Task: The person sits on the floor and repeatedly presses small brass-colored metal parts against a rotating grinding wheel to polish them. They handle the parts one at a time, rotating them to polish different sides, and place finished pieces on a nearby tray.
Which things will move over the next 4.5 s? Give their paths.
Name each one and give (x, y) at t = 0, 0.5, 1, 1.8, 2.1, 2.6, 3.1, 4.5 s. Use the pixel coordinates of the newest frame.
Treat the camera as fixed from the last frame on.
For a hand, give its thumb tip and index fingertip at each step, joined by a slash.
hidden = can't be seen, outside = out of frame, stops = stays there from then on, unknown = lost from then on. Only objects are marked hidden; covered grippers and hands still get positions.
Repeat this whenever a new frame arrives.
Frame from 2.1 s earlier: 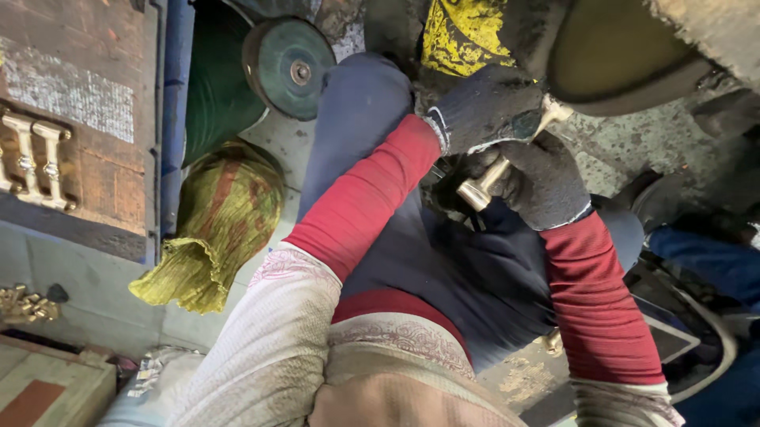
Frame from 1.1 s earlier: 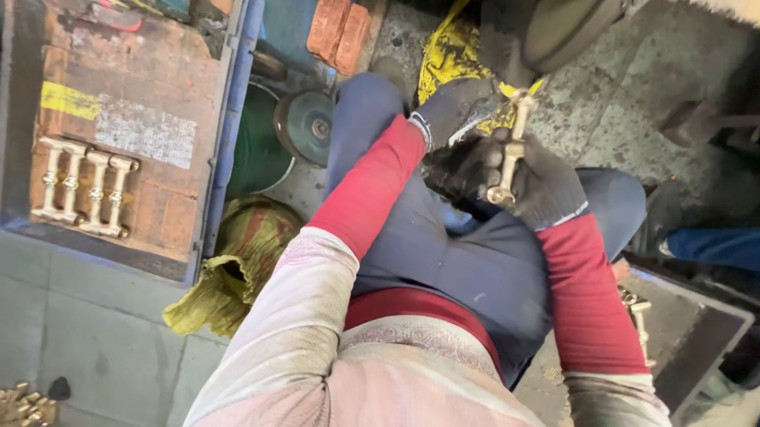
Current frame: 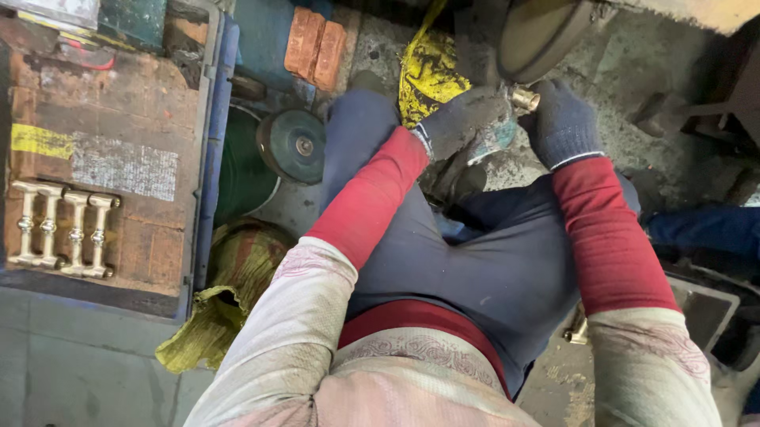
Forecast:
brass handle-shaped part: (522, 104) (523, 102) (514, 110) (481, 138) (480, 133) (488, 115) (488, 121) (496, 96)
teal patterned cloth scrap: (493, 139) (493, 136) (491, 135) (480, 126) (478, 118) (463, 118) (458, 133) (480, 117)
left hand: (500, 114)/(513, 100) (504, 110)/(510, 106) (503, 103)/(508, 100) (492, 110)/(499, 104) (483, 116)/(490, 96) (486, 113)/(489, 88) (470, 96)/(489, 104) (489, 84)/(492, 91)
right hand: (521, 118)/(538, 93) (525, 111)/(541, 103) (492, 135)/(502, 113) (455, 143)/(460, 122) (458, 153)/(458, 133) (462, 118)/(468, 110) (480, 140)/(474, 121) (483, 141)/(499, 109)

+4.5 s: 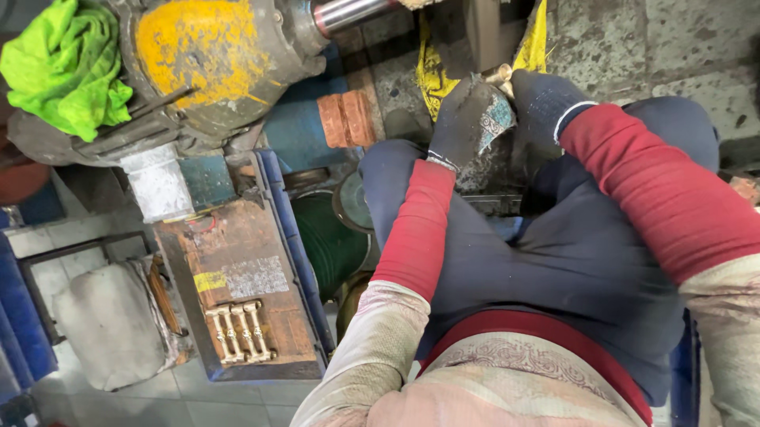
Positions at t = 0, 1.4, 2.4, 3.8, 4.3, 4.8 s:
brass handle-shaped part: (503, 90) (511, 135) (518, 81) (511, 139) (492, 131) (497, 112)
teal patterned cloth scrap: (495, 119) (466, 130) (507, 124) (510, 119) (483, 117) (473, 135)
left hand: (487, 88)/(495, 91) (474, 104)/(486, 103) (494, 94)/(505, 89) (510, 112)/(510, 85) (485, 106)/(495, 96) (473, 109)/(486, 102)
right hand: (517, 134)/(518, 97) (494, 147)/(488, 137) (524, 80)/(530, 64) (498, 161)/(483, 156) (467, 146)/(469, 128) (492, 139)/(482, 117)

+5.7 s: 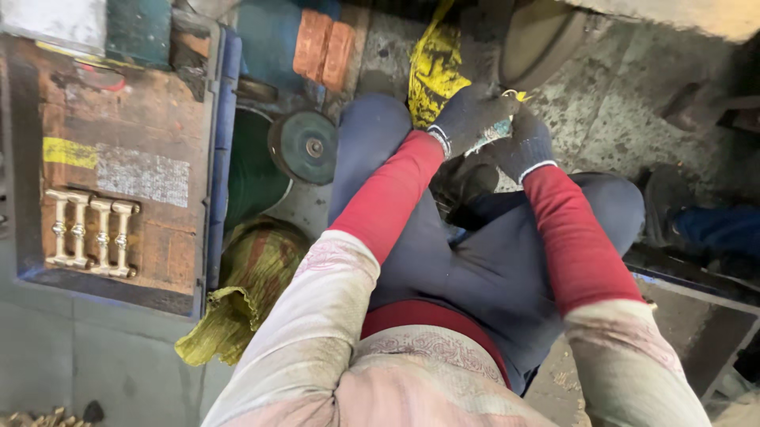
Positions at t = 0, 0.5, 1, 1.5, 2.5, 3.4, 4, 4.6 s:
brass handle-shaped part: (511, 104) (527, 159) (556, 242) (575, 261) hidden hidden (662, 287) (662, 287)
brass handle-shaped part: (121, 240) (121, 240) (121, 240) (121, 240) hidden (271, 124) (469, 76) (486, 86)
orange polishing compound bar: (639, 286) (639, 286) (639, 286) (639, 286) hidden (603, 192) (487, 95) (683, 168)
teal patterned cloth scrap: (492, 134) (497, 214) (522, 299) (530, 309) hidden (296, 164) (459, 128) (470, 126)
left hand: (511, 103)/(513, 103) (520, 202)/(532, 156) (555, 285)/(580, 228) (563, 288)/(589, 237) (227, 115)/(214, 110) (290, 129)/(277, 114) (479, 99)/(471, 89) (491, 110)/(503, 84)
right hand: (481, 146)/(494, 118) (519, 174)/(531, 152) (551, 221)/(586, 210) (567, 217)/(603, 214) (535, 180)/(554, 165) (522, 136)/(531, 120) (476, 117)/(483, 100) (643, 172)/(671, 161)

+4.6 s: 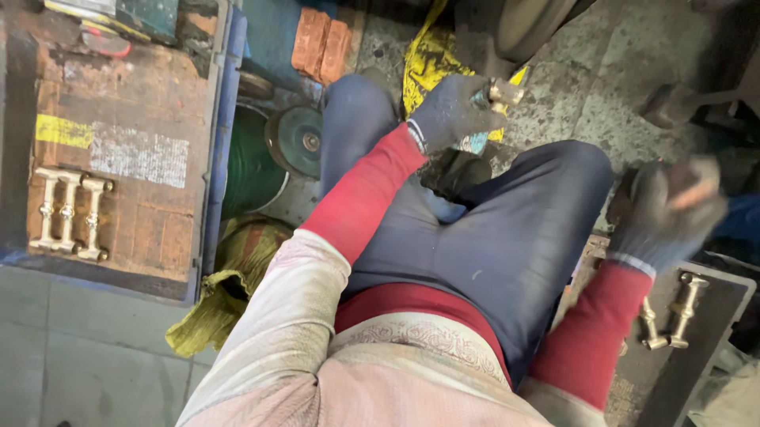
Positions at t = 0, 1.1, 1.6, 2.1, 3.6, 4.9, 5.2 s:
brass handle-shaped part: (502, 95) (533, 101) (512, 70) (499, 68) (499, 91) (512, 123) (498, 109)
orange polishing compound bar: (692, 187) (615, 242) stops
teal patterned cloth scrap: (475, 139) (466, 141) (468, 125) (466, 122) (464, 107) (464, 124) (468, 120)
left hand: (498, 123)/(511, 96) (488, 105)/(507, 103) (476, 96)/(490, 97) (470, 88)/(481, 92) (475, 85)/(479, 77) (485, 93)/(490, 77) (501, 89)/(513, 83)
right hand: (652, 191)/(681, 180) (507, 136)/(512, 105) (529, 84)/(527, 78) (502, 110)/(512, 87) (458, 136)/(450, 124) (512, 120)/(502, 122) (486, 131)/(480, 114)

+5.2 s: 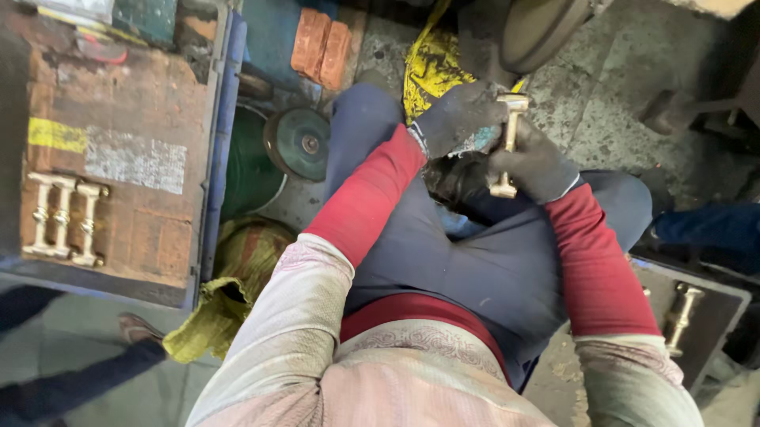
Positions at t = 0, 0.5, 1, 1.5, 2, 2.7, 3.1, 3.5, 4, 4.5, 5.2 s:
brass handle-shaped part: (509, 145) (525, 93) (529, 104) (512, 125) (496, 132) (490, 123) (491, 117) (486, 92) (486, 92) (481, 120) (454, 114)
teal patterned cloth scrap: (477, 140) (497, 135) (499, 135) (499, 136) (483, 122) (477, 105) (464, 139) (464, 132) (467, 127) (463, 121) (456, 132)
left hand: (511, 110)/(522, 103) (505, 104)/(521, 97) (509, 103)/(508, 105) (511, 98)/(506, 91) (497, 110)/(501, 96) (492, 93)/(498, 93) (473, 104)/(485, 104) (466, 100)/(478, 96) (472, 98)/(476, 100) (471, 91)/(473, 95) (445, 76)/(452, 84)
right hand: (495, 153)/(489, 134) (529, 102)/(543, 83) (536, 115)/(544, 111) (480, 150)/(493, 117) (489, 122)/(477, 117) (492, 97)/(490, 100) (473, 147)/(469, 125) (507, 89)/(509, 76) (495, 121)/(506, 100) (457, 138)/(466, 117) (452, 130)/(451, 104)

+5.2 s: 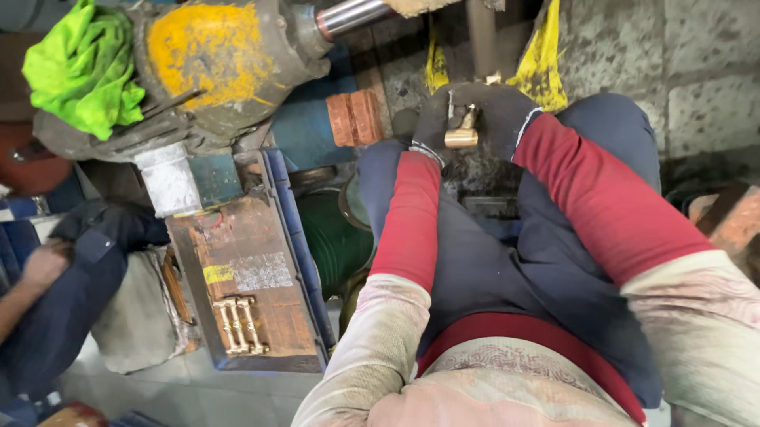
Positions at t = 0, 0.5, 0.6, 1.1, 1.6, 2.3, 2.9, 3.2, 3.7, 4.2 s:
brass handle-shaped part: (471, 115) (506, 138) (508, 139) (521, 98) (534, 70) (516, 126) (515, 129) (520, 120) (519, 115) (512, 81)
teal patterned cloth scrap: (475, 132) (470, 144) (470, 149) (501, 140) (519, 123) (509, 130) (499, 128) (499, 122) (493, 138) (479, 125)
left hand: (454, 85)/(464, 88) (465, 109)/(482, 97) (478, 116)/(489, 102) (507, 109)/(513, 97) (510, 91)/(522, 86) (502, 95)/(501, 93) (511, 110)/(508, 88) (511, 99)/(515, 92) (493, 101)/(496, 99) (484, 104)/(474, 92)
right hand: (467, 133)/(453, 113) (517, 124)/(486, 128) (514, 119)/(488, 129) (519, 123)/(510, 99) (553, 54)/(561, 47) (498, 160)/(485, 124) (495, 135)/(488, 137) (498, 118)/(491, 122) (518, 133)/(501, 123) (508, 123)/(503, 116)

